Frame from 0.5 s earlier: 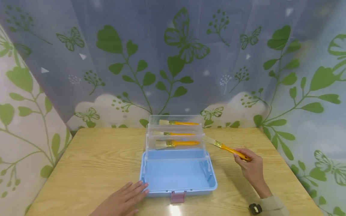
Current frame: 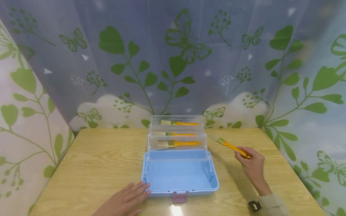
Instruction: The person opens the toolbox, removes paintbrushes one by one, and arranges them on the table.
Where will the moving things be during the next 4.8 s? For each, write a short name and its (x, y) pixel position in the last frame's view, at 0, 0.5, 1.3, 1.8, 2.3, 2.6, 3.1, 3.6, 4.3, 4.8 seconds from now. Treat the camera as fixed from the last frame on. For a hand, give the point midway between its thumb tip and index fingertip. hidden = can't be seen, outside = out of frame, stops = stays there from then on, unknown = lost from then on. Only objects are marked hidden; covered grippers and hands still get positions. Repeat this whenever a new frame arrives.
narrow orange-handled paintbrush: (229, 146) (225, 150) (221, 162) (219, 164) (219, 164) (219, 162) (219, 161) (220, 161) (219, 161) (220, 166)
right hand: (233, 148) (228, 150) (224, 164) (221, 168) (219, 169) (218, 167) (218, 167) (219, 166) (218, 166) (219, 163)

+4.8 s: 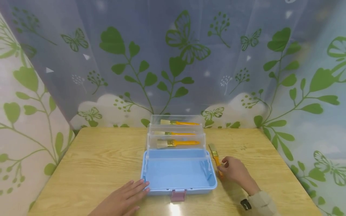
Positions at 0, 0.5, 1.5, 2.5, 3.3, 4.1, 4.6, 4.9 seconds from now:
wide orange-handled paintbrush: (178, 143) (178, 143) (178, 142) (178, 146) (180, 147) stops
right hand: (218, 163) (207, 148) (185, 142) (184, 145) (186, 149) stops

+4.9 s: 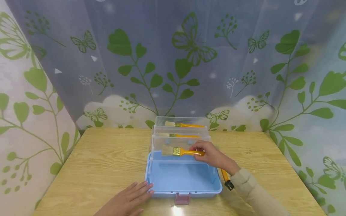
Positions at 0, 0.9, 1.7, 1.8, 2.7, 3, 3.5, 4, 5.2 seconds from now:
wide orange-handled paintbrush: (183, 152) (185, 151) (188, 152) (189, 153) (198, 155) (200, 155) (205, 156) (211, 156) (225, 157)
right hand: (190, 152) (192, 152) (195, 153) (196, 153) (204, 156) (205, 157) (210, 157) (216, 157) (228, 160)

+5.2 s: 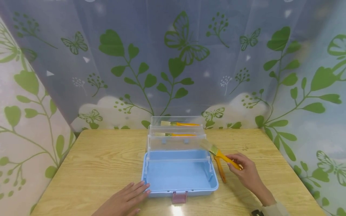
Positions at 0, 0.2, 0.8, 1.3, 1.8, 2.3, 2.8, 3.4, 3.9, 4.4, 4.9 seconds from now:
wide orange-handled paintbrush: (221, 155) (225, 152) (233, 154) (233, 155) (230, 156) (228, 159) (226, 159) (226, 158) (225, 169) stops
right hand: (224, 157) (227, 156) (235, 157) (235, 157) (233, 158) (231, 161) (229, 164) (228, 164) (225, 162) (203, 149) (189, 128)

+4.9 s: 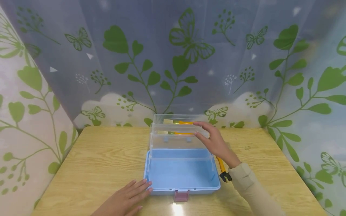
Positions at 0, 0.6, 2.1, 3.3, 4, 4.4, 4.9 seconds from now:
narrow orange-handled paintbrush: (178, 133) (178, 133) (180, 131) (182, 127) (184, 126) (183, 128) (183, 129)
right hand: (192, 127) (185, 128) (186, 131) (187, 128) (188, 127) stops

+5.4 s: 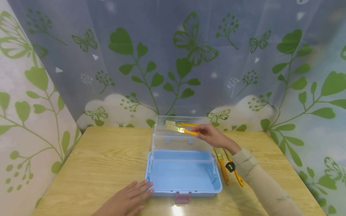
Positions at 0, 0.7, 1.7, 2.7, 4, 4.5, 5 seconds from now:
narrow orange-handled paintbrush: (188, 131) (200, 133) (224, 143) (239, 154) (251, 159) (248, 159) (247, 161)
right hand: (192, 132) (204, 134) (227, 146) (241, 156) (251, 161) (248, 160) (247, 163)

